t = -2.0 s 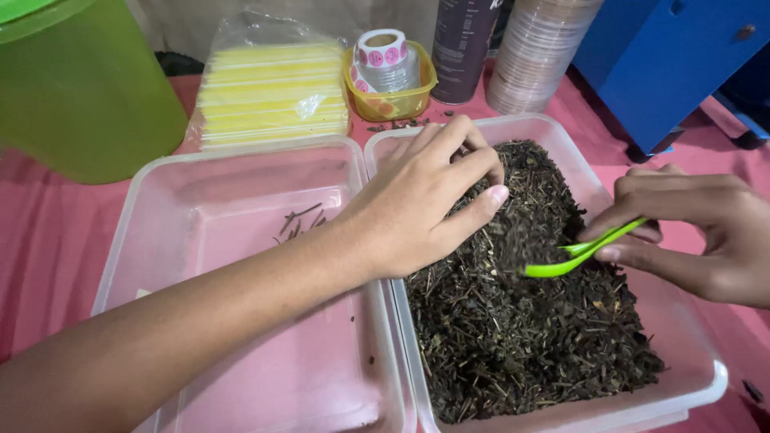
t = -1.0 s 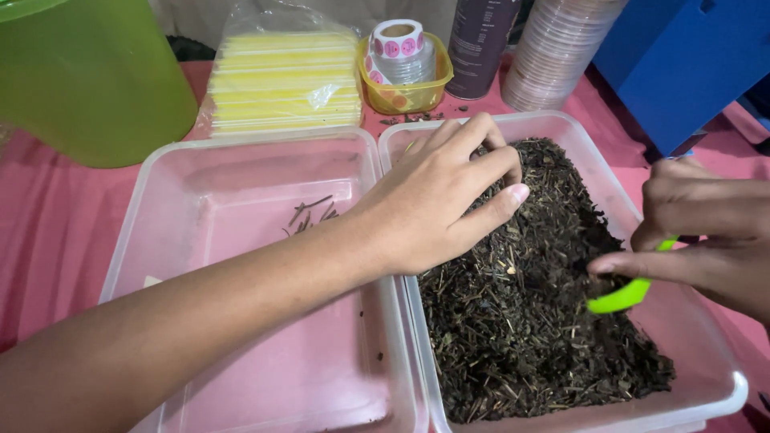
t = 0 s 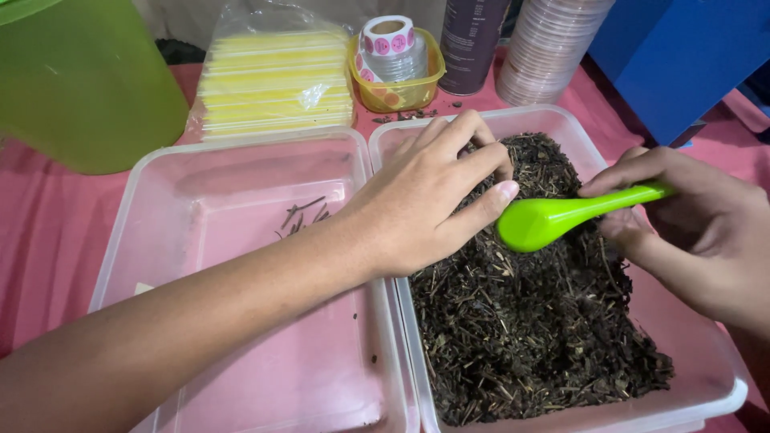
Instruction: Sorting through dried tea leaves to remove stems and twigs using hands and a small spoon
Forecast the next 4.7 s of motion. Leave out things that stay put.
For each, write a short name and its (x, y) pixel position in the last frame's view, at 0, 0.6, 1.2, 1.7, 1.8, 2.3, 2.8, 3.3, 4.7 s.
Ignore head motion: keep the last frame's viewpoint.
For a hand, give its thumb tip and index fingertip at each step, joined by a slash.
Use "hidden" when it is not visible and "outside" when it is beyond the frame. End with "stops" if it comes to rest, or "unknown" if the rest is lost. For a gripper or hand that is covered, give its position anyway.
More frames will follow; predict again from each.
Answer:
small green plastic spoon: (568, 213) (565, 214) (551, 195) (544, 225) stops
thin brown tea stem: hidden hidden hidden (629, 247) (622, 247) (584, 244) (545, 241) (551, 208) (548, 210)
left hand: (513, 188)/(503, 183) (528, 225)/(531, 199) (509, 204)/(506, 184) (515, 215)/(532, 185) (523, 212)/(534, 178) (526, 237)/(533, 224) (538, 249)/(537, 229) (533, 205)/(521, 198) (519, 211)/(510, 204)
right hand: (604, 215)/(583, 191) (577, 238)/(565, 195) (604, 286)/(618, 277) (645, 249)/(671, 291) (630, 262)/(654, 291) (561, 249)/(572, 239) (561, 258)/(571, 245) (574, 233)/(574, 211) (583, 220)/(593, 211)

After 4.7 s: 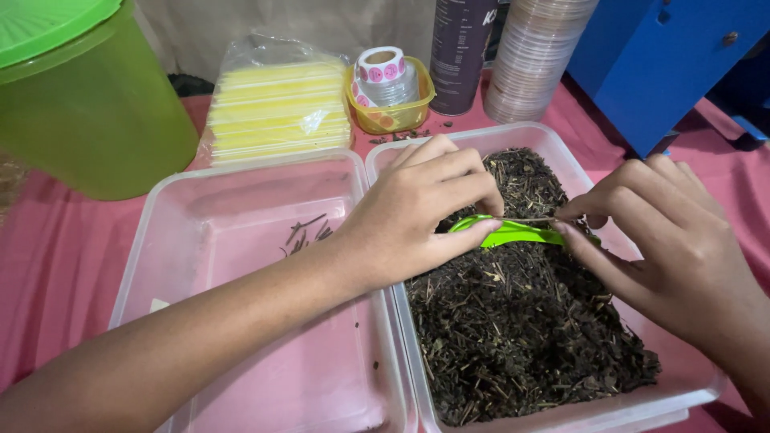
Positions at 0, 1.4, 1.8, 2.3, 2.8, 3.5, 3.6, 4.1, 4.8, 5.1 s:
thin brown tea stem: (527, 220) (531, 221) (526, 223) (526, 224) (528, 221) (528, 217) (527, 217) (542, 227) (557, 232) (558, 239)
left hand: (500, 222)/(491, 216) (508, 217)/(493, 215) (509, 222)/(492, 217) (504, 222)/(493, 215) (507, 217)/(489, 214) (507, 219)/(494, 212) (507, 221)/(495, 213) (511, 244)/(539, 220) (514, 251)/(551, 247) (514, 252)/(548, 247)
right hand: (560, 229)/(569, 220) (565, 226)/(572, 225) (555, 239)/(559, 225) (553, 240)/(560, 221) (555, 238)/(545, 212) (558, 230)/(550, 209) (557, 231)/(549, 209) (552, 239)/(548, 220) (558, 244)/(565, 231) (558, 243)/(563, 227)

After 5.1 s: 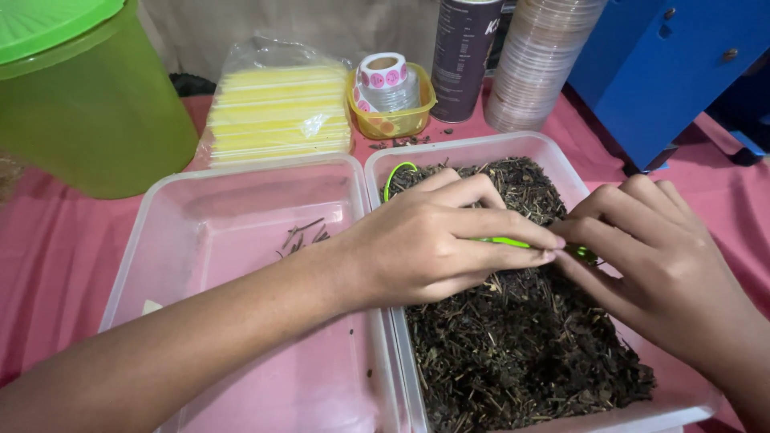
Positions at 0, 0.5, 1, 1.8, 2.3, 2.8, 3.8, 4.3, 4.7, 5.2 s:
small green plastic spoon: (513, 242) (513, 242) (513, 242) (513, 242) (513, 242) (529, 225) (520, 236) (538, 256) (517, 289) (574, 206)
thin brown tea stem: (554, 252) (555, 265) hidden hidden hidden hidden (492, 209) (490, 214) (487, 207) (498, 219)
left hand: (509, 264)/(544, 260) (519, 277)/(551, 262) (514, 278)/(538, 247) (501, 272)/(539, 243) (498, 243)/(536, 195) (457, 205)/(501, 184) (490, 212)/(489, 201) (483, 217)/(476, 205) (491, 214)/(494, 200) (493, 223)/(494, 211)
right hand: (554, 255)/(560, 239) (555, 252)/(551, 243) (555, 252)/(561, 235) (555, 251)/(550, 236) (543, 257)/(579, 221) (568, 215)/(586, 212) (554, 243)/(560, 229) (597, 267)/(592, 228) (554, 307)/(527, 264) (598, 213)/(603, 185)

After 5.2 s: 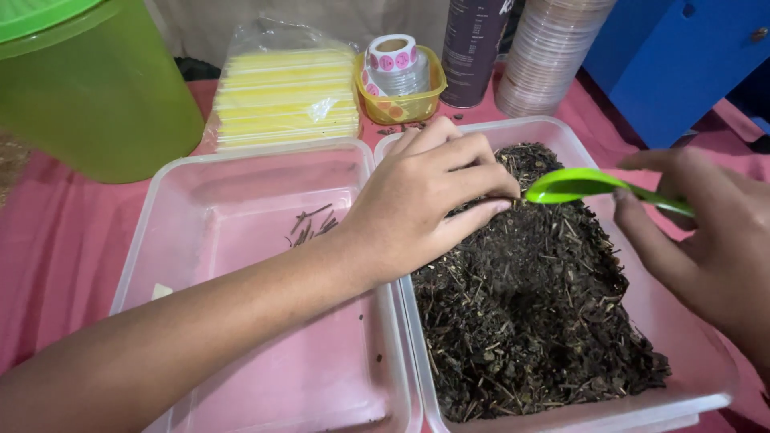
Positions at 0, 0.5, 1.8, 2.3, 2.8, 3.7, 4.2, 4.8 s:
small green plastic spoon: (602, 185) (578, 211) (595, 192) (584, 221) (585, 235) (561, 246) (610, 322) (599, 275)
left hand: (510, 206)/(513, 193) (511, 205)/(526, 186) (506, 186)/(514, 176) (507, 197)/(506, 190) (509, 205)/(513, 188) (508, 194)/(508, 183) (508, 188)/(509, 186) (514, 188)/(513, 185)
right hand: (617, 197)/(623, 168) (600, 221)/(590, 205) (619, 198)/(607, 179) (611, 226)/(589, 218) (596, 246)/(578, 233) (610, 247)/(572, 231) (638, 280)/(624, 306) (605, 280)/(583, 254)

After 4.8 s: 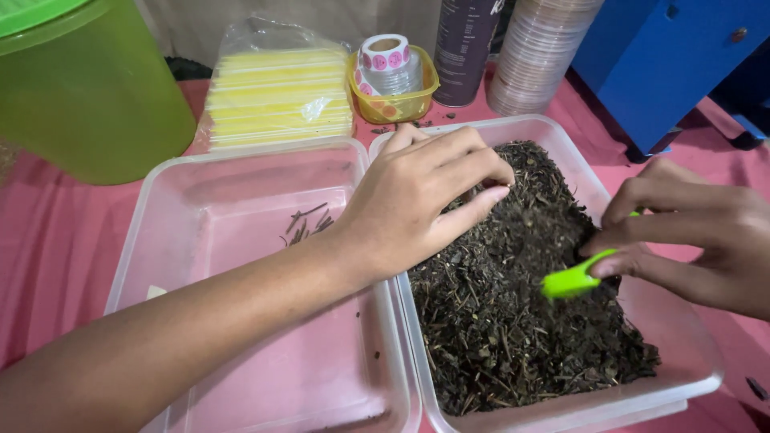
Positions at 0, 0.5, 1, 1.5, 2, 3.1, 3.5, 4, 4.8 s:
small green plastic spoon: (590, 271) (577, 219) (629, 289) (568, 244) (582, 205) (545, 205) (566, 234) (528, 235) (549, 266)
right hand: (596, 276)/(574, 251) (592, 236)/(589, 202) (617, 285)/(620, 284) (588, 237)/(575, 237) (583, 213)/(604, 181) (592, 220)/(563, 205) (584, 241)/(560, 229) (580, 240)/(539, 215) (590, 275)/(557, 257)

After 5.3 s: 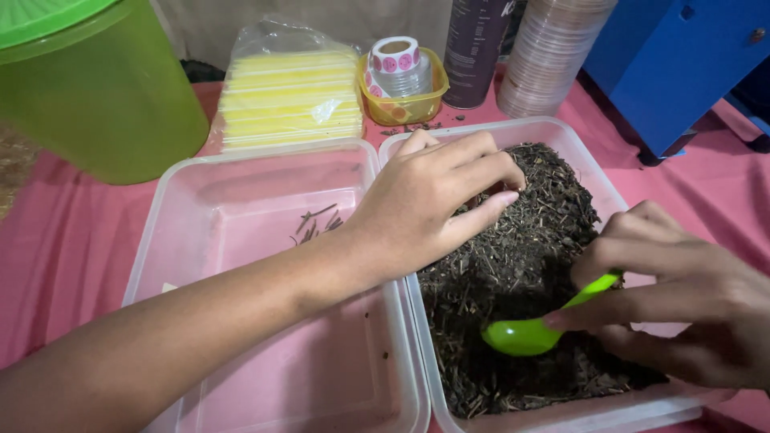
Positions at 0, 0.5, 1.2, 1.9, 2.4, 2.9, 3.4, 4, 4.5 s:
small green plastic spoon: (556, 318) (589, 267) (597, 288) (523, 271) (586, 186) (560, 241) (600, 185) (567, 237) (582, 242)
left hand: (514, 194)/(515, 188) (513, 194)/(515, 186) (514, 194)/(511, 188) (508, 193)/(508, 184) (505, 178)/(503, 168) (511, 192)/(509, 183) (511, 189)/(510, 182) stops
right hand: (593, 330)/(545, 322) (614, 277)/(589, 254) (617, 294)/(587, 283) (572, 274)/(523, 258) (624, 193)/(597, 165) (596, 248)/(567, 249) (638, 196)/(615, 172) (590, 241)/(565, 226) (623, 239)/(579, 226)

